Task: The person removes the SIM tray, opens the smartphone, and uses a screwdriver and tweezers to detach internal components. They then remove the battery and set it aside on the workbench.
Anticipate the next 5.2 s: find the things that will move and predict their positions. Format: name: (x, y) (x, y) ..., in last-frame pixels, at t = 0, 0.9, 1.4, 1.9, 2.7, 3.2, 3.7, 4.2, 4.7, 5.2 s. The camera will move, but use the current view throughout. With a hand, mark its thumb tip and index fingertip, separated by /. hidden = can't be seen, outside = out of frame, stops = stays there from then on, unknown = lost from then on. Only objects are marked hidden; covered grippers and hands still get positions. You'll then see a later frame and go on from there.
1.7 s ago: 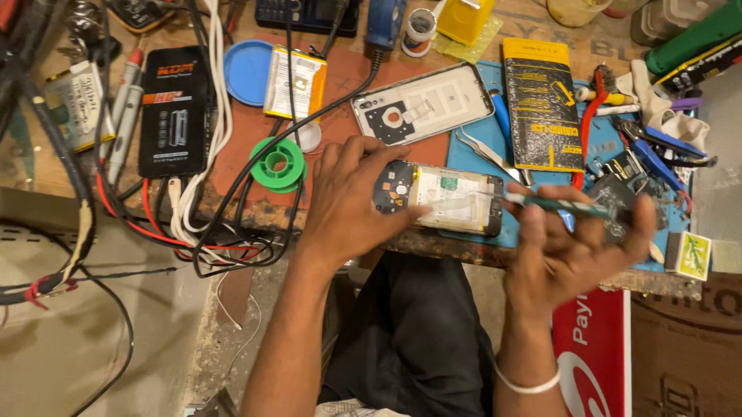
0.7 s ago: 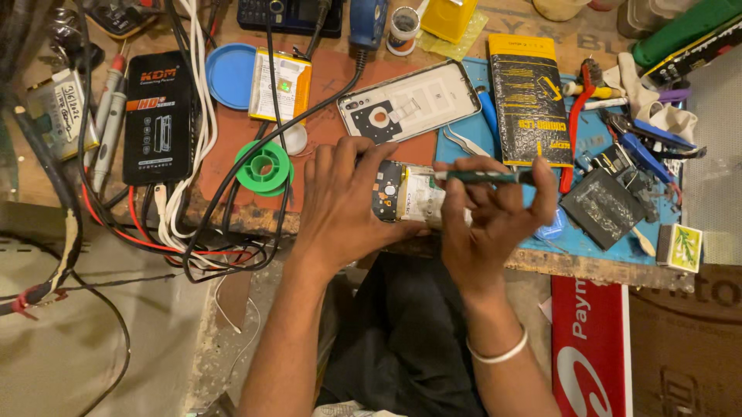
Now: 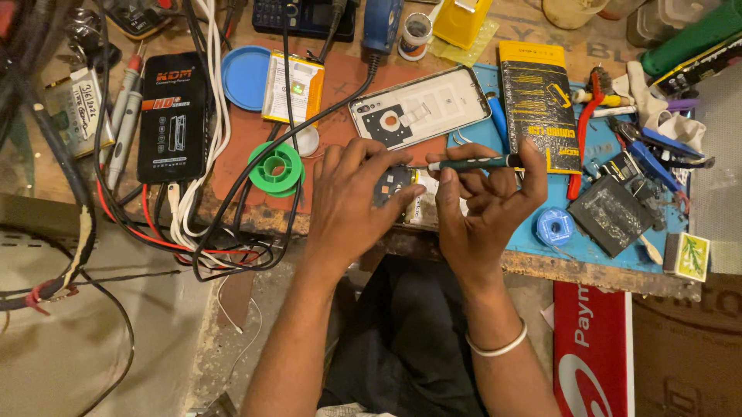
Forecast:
green precision screwdriver: (468, 164) (465, 174) (434, 178) (440, 172) (434, 170) (428, 167) (461, 165) (460, 177) (456, 181) (424, 190)
left hand: (422, 194)/(406, 159) (380, 162)/(384, 142) (390, 150)/(387, 125) (386, 140)/(384, 99) (411, 196)/(414, 176) (408, 189)/(397, 171) (415, 213)/(400, 172) (390, 138)/(388, 123) (401, 112)/(402, 92) (404, 219)/(418, 179)
right hand: (446, 174)/(522, 152) (439, 187)/(510, 161) (418, 191)/(460, 163) (419, 186)/(466, 154) (423, 184)/(463, 140) (408, 184)/(453, 138) (435, 178)/(505, 145) (437, 190)/(503, 159) (433, 196)/(496, 162) (416, 197)/(449, 162)

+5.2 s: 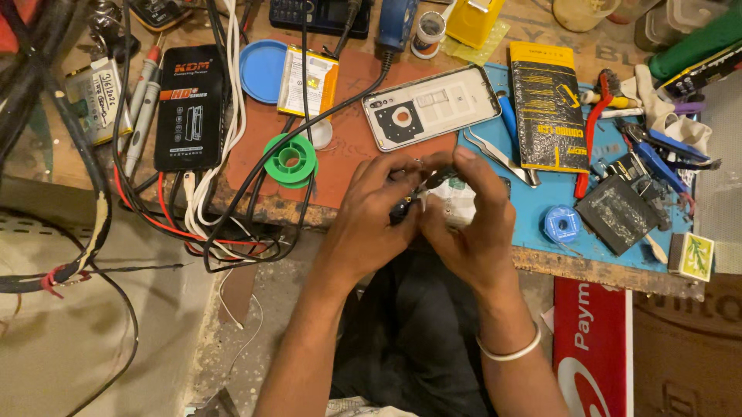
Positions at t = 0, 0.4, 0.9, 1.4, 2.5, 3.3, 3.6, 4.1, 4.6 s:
green precision screwdriver: (436, 180) (440, 173) (442, 164) (464, 168) (441, 189) (436, 191) (436, 189) (472, 185) (515, 183)
left hand: (414, 209)/(429, 170) (426, 194)/(405, 184) (419, 203)/(412, 175) (421, 215)/(406, 172) (402, 205)/(410, 184) (425, 210)/(411, 196) (423, 215)/(414, 197) (426, 223)/(414, 198) (428, 118)/(440, 104)
right hand: (428, 187)/(463, 151) (420, 187)/(462, 145) (423, 184)/(469, 139) (441, 186)/(506, 147) (426, 203)/(474, 171) (425, 205)/(461, 170) (422, 210)/(464, 169) (452, 201)/(518, 167) (486, 192)/(576, 177)

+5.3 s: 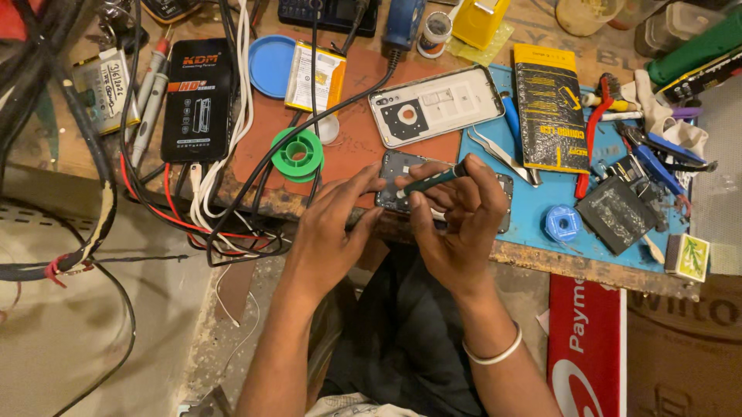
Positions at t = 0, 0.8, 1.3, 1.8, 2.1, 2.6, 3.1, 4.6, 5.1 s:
green precision screwdriver: (432, 181) (392, 189) (391, 187) (393, 184) (437, 177) (538, 176) (444, 159) (405, 160) (409, 153)
opened smartphone with exposed battery: (444, 191) (447, 193) (448, 193) (444, 194) (447, 197) (457, 201) (457, 201) (444, 197) (447, 198)
left hand: (377, 211)/(375, 161) (375, 205)/(376, 189) (379, 198)/(374, 184) (380, 200)/(365, 182) (389, 210)/(377, 187) (441, 116)/(446, 101) (368, 183)/(371, 160) (389, 180)/(382, 168) (395, 182)/(383, 163)
right hand: (415, 199)/(468, 160) (385, 196)/(408, 166) (373, 208)/(409, 167) (381, 197)/(418, 160) (417, 195)/(479, 153) (506, 181)/(611, 180) (420, 179)/(485, 139) (390, 175)/(425, 133) (396, 170)/(428, 124)

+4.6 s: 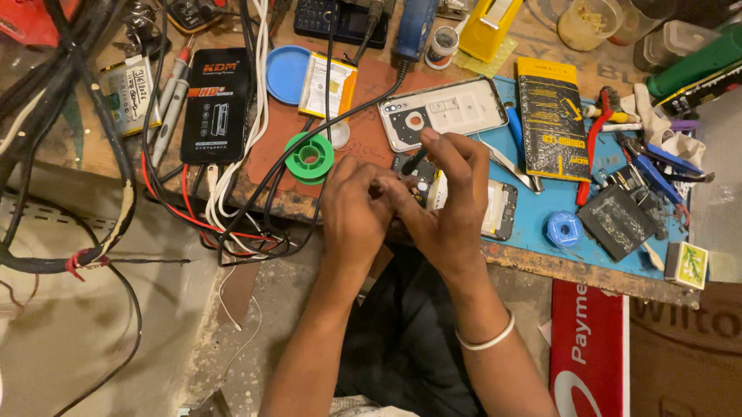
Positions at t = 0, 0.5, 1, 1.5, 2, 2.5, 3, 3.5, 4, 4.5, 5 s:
green precision screwdriver: (413, 161) (417, 154) (442, 154) (542, 166) (454, 151) (419, 154) (428, 146) (420, 155) (417, 157) (515, 149) (486, 146)
left hand: (397, 182)/(390, 171) (402, 185)/(391, 166) (404, 198)/(387, 165) (439, 134)/(446, 123) (391, 183)/(392, 157) (394, 187)/(399, 156) (401, 179)/(394, 163) (405, 175)/(401, 163) (402, 174)/(383, 167) (416, 163)/(415, 153) (395, 162)/(401, 139)
right hand: (398, 176)/(432, 136) (404, 171)/(436, 127) (419, 176)/(472, 131) (503, 170)/(602, 166) (431, 171)/(488, 133) (410, 169)/(441, 122) (414, 164)/(441, 116) (409, 167)/(437, 123) (402, 170)/(442, 125) (482, 161)/(574, 141) (461, 162)/(542, 132)

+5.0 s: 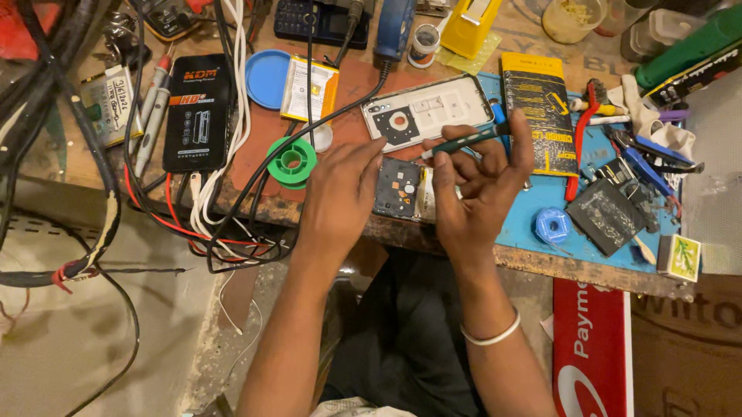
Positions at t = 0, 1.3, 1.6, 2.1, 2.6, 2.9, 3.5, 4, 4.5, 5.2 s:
green precision screwdriver: (463, 141) (392, 145) (397, 149) (391, 146) (400, 145) (397, 146) (505, 146) (507, 167) (495, 181) (483, 192)
left hand: (375, 162)/(380, 139) (370, 188)/(367, 157) (375, 178)/(376, 161) (377, 171)/(376, 162) (379, 173)/(372, 153) (375, 172)/(366, 158) (393, 157)/(390, 149) (380, 144)/(384, 120) (394, 216)/(383, 151) (396, 217)/(381, 148)
right hand: (439, 159)/(515, 125) (384, 160)/(408, 119) (392, 159)/(408, 117) (377, 166)/(404, 115) (382, 157)/(410, 107) (383, 163)/(412, 113) (470, 157)/(556, 135) (480, 175)/(558, 165) (469, 189)/(546, 173) (460, 199)/(532, 179)

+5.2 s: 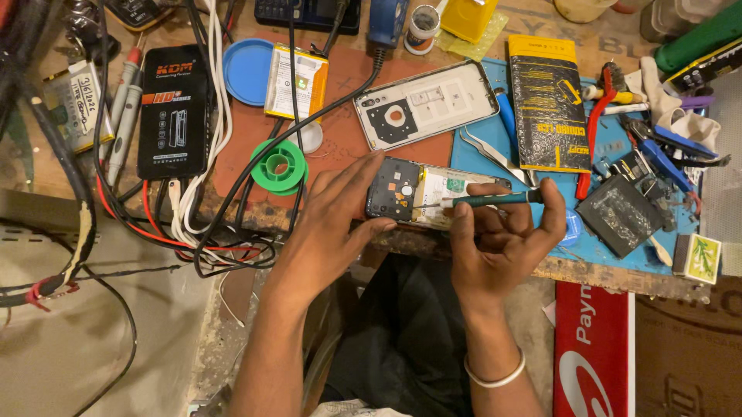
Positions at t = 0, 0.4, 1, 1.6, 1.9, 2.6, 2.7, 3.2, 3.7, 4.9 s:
green precision screwdriver: (489, 199) (488, 200) (487, 228) (497, 179) (497, 183) (469, 188) (468, 188) (468, 187) (453, 172) (549, 66)
black motherboard cover plate: (393, 189) (393, 189) (393, 189) (393, 189) (393, 189) (393, 189) (393, 189) (393, 189) (389, 187) (475, 82)
left hand: (393, 227)/(376, 151) (392, 224)/(375, 149) (394, 226)/(376, 152) (393, 227)/(377, 151) (395, 227)/(376, 152) (394, 227)/(377, 152) (393, 227)/(377, 151) (392, 226)/(374, 152) (388, 227)/(374, 152) (391, 227)/(359, 137)
right hand: (463, 205)/(544, 188) (461, 207)/(544, 189) (459, 232)/(543, 227) (470, 184)/(556, 168) (466, 183)/(532, 169) (457, 196)/(462, 177) (453, 193)/(460, 176) (451, 192)/(458, 177) (406, 182)/(447, 196) (502, 76)/(534, 90)

